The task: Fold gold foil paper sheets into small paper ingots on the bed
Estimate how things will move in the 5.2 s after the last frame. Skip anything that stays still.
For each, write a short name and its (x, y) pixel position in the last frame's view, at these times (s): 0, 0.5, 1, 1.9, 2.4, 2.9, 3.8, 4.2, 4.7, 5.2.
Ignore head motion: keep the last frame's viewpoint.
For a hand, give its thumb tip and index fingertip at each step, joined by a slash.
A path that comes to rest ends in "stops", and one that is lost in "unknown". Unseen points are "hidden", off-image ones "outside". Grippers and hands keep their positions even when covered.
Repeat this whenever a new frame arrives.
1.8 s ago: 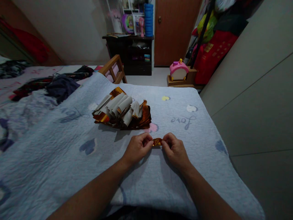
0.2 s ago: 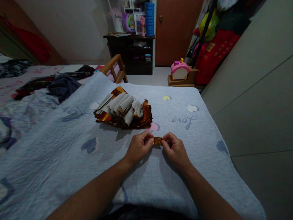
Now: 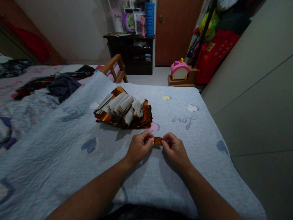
folded gold paper ingot: (157, 141) (159, 140) (158, 140) (158, 140) (158, 140) (158, 138) (188, 123) (192, 112) (196, 103) (195, 103)
left hand: (153, 138)/(154, 142) (154, 138)/(155, 141) (153, 137)/(153, 141) (154, 137)/(155, 140) (154, 137)/(154, 141) (153, 137)/(155, 135) (154, 139)/(156, 136) (155, 139)/(156, 138) stops
right hand: (162, 141)/(163, 143) (164, 141)/(164, 143) (163, 143)/(162, 144) (164, 141)/(163, 142) (164, 140)/(164, 142) (165, 138)/(165, 140) (195, 125)/(195, 125) unknown

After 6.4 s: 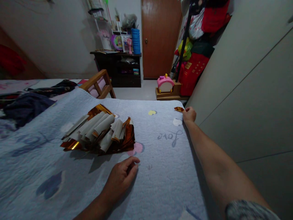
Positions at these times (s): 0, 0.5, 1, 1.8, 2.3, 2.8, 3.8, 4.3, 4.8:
folded gold paper ingot: (179, 109) (178, 108) (177, 108) (178, 105) (178, 105) stops
left hand: (138, 165)/(140, 165) (138, 166)/(140, 165) (138, 166)/(140, 166) (137, 166)/(140, 166) (140, 168)/(142, 167) (139, 168)/(143, 167) (143, 169)/(147, 168) (141, 168)/(145, 168) (139, 167)/(143, 168)
right hand: (185, 112)/(184, 111) (185, 111)/(183, 109) (179, 114)/(177, 111) (173, 109)/(175, 108) (171, 109)/(173, 107) (170, 109)/(173, 106) (163, 122)/(169, 118) (164, 123)/(168, 119) (162, 122)/(166, 119)

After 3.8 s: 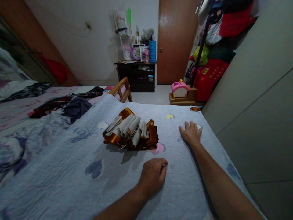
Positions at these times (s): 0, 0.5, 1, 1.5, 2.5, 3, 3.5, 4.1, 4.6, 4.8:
left hand: (164, 168)/(167, 167) (162, 166)/(166, 167) (160, 165)/(164, 166) (163, 166)/(166, 166) (151, 162)/(155, 159) (139, 150)/(140, 150) (140, 144)/(142, 139) (144, 150)/(148, 145) (134, 144)/(139, 137) (139, 144)/(139, 135)
right hand: (181, 126)/(186, 123) (181, 127)/(185, 124) (179, 126)/(183, 123) (177, 130)/(180, 125) (173, 136)/(176, 130) (173, 136)/(176, 130) (173, 135)/(173, 130) (156, 145)/(149, 137) (154, 147)/(147, 137) (157, 144)/(151, 138)

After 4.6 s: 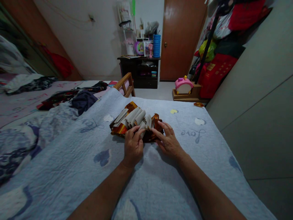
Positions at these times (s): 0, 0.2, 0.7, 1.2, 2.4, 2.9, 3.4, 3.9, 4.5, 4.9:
left hand: (140, 136)/(145, 130) (145, 137)/(145, 128) (138, 136)/(140, 123) (138, 137)/(140, 132) (151, 143)/(155, 137) (150, 141)/(153, 136) (151, 143)/(155, 138) (143, 137)/(134, 127) (142, 133)/(139, 126) (133, 127)/(128, 121)
right hand: (159, 139)/(152, 130) (161, 137)/(156, 131) (162, 136)/(158, 130) (161, 137)/(157, 125) (161, 133)/(160, 134) (163, 133)/(162, 136) (164, 133)/(162, 134) (164, 135)/(161, 127) stops

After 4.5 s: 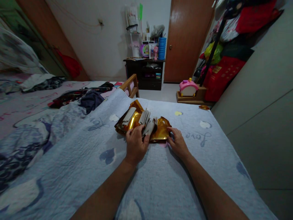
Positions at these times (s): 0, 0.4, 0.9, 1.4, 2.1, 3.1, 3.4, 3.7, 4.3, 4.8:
white-backed gold foil sheet: hidden hidden (132, 122) (133, 123) (159, 133) (168, 150) (168, 151) (168, 152) (166, 153) (165, 153)
left hand: (147, 134)/(144, 126) (138, 127)/(134, 121) (134, 127)/(134, 127) (135, 128)/(129, 121) (156, 150)/(159, 152) (163, 163)/(165, 162) (165, 157)/(165, 156) (164, 152)/(164, 154) (160, 150)/(161, 145) (158, 149)/(160, 145)
right hand: (168, 137)/(166, 129) (168, 137)/(165, 130) (168, 137)/(165, 129) (168, 137)/(165, 130) (170, 138)/(169, 123) (176, 161)/(170, 157) (174, 155)/(173, 159) (174, 151)/(170, 151) (170, 150)/(169, 147) (170, 148)/(171, 142)

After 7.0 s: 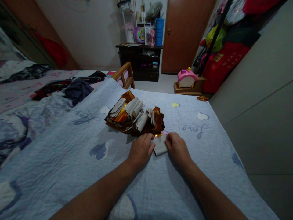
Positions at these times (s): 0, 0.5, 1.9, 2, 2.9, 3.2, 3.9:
left hand: (152, 144)/(153, 141) (157, 147)/(161, 150) (159, 152)/(161, 150) (159, 152)/(161, 150) (159, 152)/(161, 149) (159, 154)/(159, 150) (158, 156)/(159, 149)
right hand: (168, 141)/(166, 141) (168, 141)/(167, 138) (165, 146)/(165, 144) (164, 147)/(165, 144) (164, 148)/(165, 143) (161, 150)/(165, 143) (169, 149)/(172, 139)

